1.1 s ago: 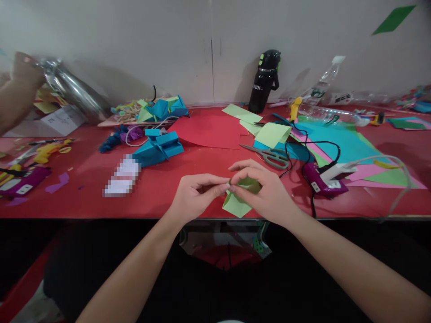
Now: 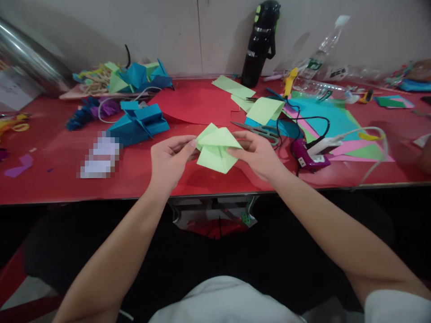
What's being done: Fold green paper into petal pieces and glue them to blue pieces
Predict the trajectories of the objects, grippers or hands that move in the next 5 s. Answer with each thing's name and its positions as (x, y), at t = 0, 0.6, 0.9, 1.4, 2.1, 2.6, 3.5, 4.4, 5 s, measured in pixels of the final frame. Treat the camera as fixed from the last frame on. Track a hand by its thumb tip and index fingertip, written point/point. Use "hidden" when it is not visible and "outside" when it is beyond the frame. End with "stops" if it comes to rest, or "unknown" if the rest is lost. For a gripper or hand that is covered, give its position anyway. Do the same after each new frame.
folded light green paper petal piece: (218, 148) (214, 146) (218, 164) (226, 180) (225, 146) (226, 141) (216, 137) (225, 145) (226, 142)
left hand: (199, 140)/(197, 137) (196, 141)/(193, 138) (205, 150)/(203, 148) (225, 165)/(230, 164) (206, 154)/(221, 144) (201, 159)/(222, 152) (196, 136)/(194, 133) (205, 143)/(203, 138) (205, 142)/(204, 136)
right hand: (227, 150)/(228, 137) (232, 141)/(230, 143) (231, 152)/(223, 144) (230, 192)/(235, 182) (231, 157)/(232, 153) (241, 146)/(234, 140) (237, 135)/(234, 133) (238, 132)/(238, 139) (235, 135)/(231, 142)

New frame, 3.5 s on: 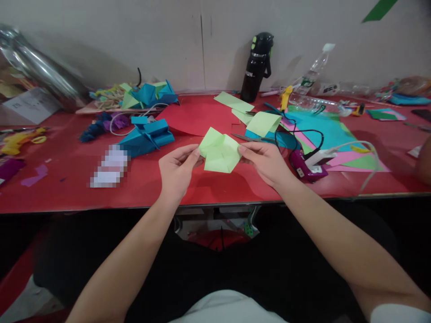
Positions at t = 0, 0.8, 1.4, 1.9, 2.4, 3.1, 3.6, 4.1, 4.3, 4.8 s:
folded light green paper petal piece: (220, 151) (227, 158) (228, 155) (229, 156) (226, 160) (223, 158) (232, 152) (233, 150) (231, 152) (222, 151)
left hand: (202, 150)/(200, 146) (209, 155)/(207, 151) (210, 155)/(209, 150) (211, 157)/(210, 152) (196, 161)/(209, 156) (195, 168)/(214, 160) (212, 161)/(214, 156) (212, 157)/(209, 155) (212, 158)/(208, 157) (205, 157)/(200, 157)
right hand: (239, 149)/(236, 147) (240, 146)/(239, 151) (237, 149)/(233, 155) (237, 148)/(234, 154) (237, 164)/(232, 161) (239, 145)/(228, 153) (236, 151)/(236, 145) (237, 151)/(236, 144) (235, 152)/(234, 147) (237, 153)/(238, 156)

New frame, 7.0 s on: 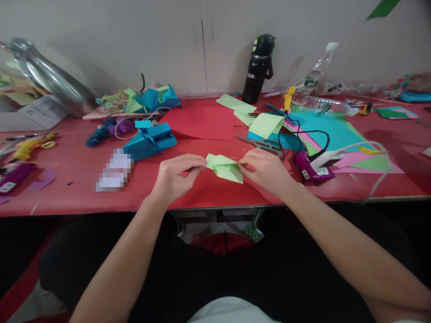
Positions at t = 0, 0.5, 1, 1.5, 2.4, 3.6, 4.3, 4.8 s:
folded light green paper petal piece: (225, 168) (223, 161) (228, 158) (220, 162) (226, 168) (227, 175) (225, 173) (226, 170)
left hand: (201, 166)/(209, 169) (198, 164)/(206, 167) (208, 163)/(208, 149) (216, 165)/(211, 155) (213, 163)/(211, 156) (223, 176)/(222, 165) (215, 164)/(217, 165) (212, 165)/(211, 164)
right hand: (239, 164)/(238, 169) (247, 146)/(241, 156) (241, 154)/(241, 160) (228, 170)/(227, 163) (234, 159)/(231, 164) (229, 168)/(230, 166) (229, 164)/(231, 165) (231, 161)/(234, 163)

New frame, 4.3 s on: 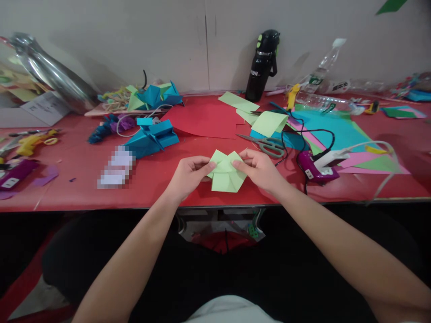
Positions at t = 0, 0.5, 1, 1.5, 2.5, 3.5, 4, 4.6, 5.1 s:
folded light green paper petal piece: (227, 171) (228, 168) (230, 169) (231, 172) (233, 168) (232, 174) (225, 185) stops
left hand: (218, 162)/(219, 163) (214, 163)/(213, 162) (215, 163)/(213, 159) (213, 170)/(218, 163) (218, 179)/(225, 181) (222, 184)/(227, 180) (223, 166)/(221, 163) (225, 170)/(225, 176) (223, 164)/(218, 176)
right hand: (232, 162)/(233, 163) (234, 159)/(237, 161) (236, 156)/(234, 161) (231, 159)/(234, 162) (228, 182)/(221, 171) (245, 167)/(243, 168) (235, 168)/(233, 168) (234, 165)/(236, 170) (236, 160)/(241, 169)

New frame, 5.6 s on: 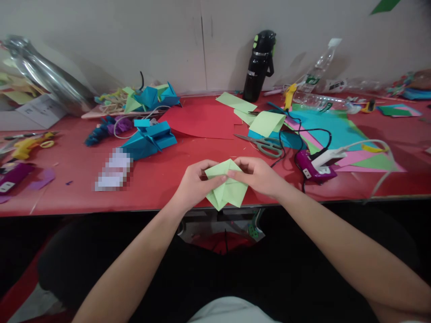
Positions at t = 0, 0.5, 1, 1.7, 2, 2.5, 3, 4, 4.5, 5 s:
folded light green paper petal piece: (226, 184) (223, 170) (222, 166) (227, 161) (227, 160) (222, 165) (227, 166) (217, 168) (223, 171) (224, 168)
left hand: (230, 178)/(225, 171) (217, 162)/(218, 163) (209, 162)/(209, 161) (207, 160)/(207, 157) (214, 166)/(210, 161) (219, 169)/(216, 166) (219, 172)/(212, 161) (214, 171)/(209, 161) (223, 174)/(217, 164) (219, 175)/(214, 165)
right hand: (227, 175)/(229, 174) (227, 174)/(224, 167) (232, 168)/(236, 165) (239, 162)/(243, 158) (236, 160)/(233, 153) (232, 163)/(232, 154) (230, 162)/(233, 156) (237, 155)/(232, 156) (223, 176)/(221, 162) (232, 165)/(234, 162)

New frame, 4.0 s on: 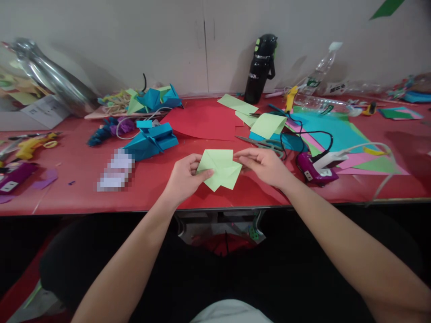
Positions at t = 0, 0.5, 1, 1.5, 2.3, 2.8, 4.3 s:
folded light green paper petal piece: (219, 170) (225, 172) (226, 169) (232, 167) (232, 169) (232, 176) (223, 172)
left hand: (216, 172)/(211, 163) (225, 176)/(219, 165) (221, 176)/(216, 166) (220, 187)/(222, 187) (223, 191)/(224, 180) (219, 184)/(221, 180) (222, 172)/(217, 166)
right hand: (239, 157)/(234, 157) (225, 177)/(223, 164) (234, 167)/(236, 163) (225, 189)/(218, 171) (247, 166)/(246, 152) (242, 190)/(234, 171) (238, 170)/(243, 159)

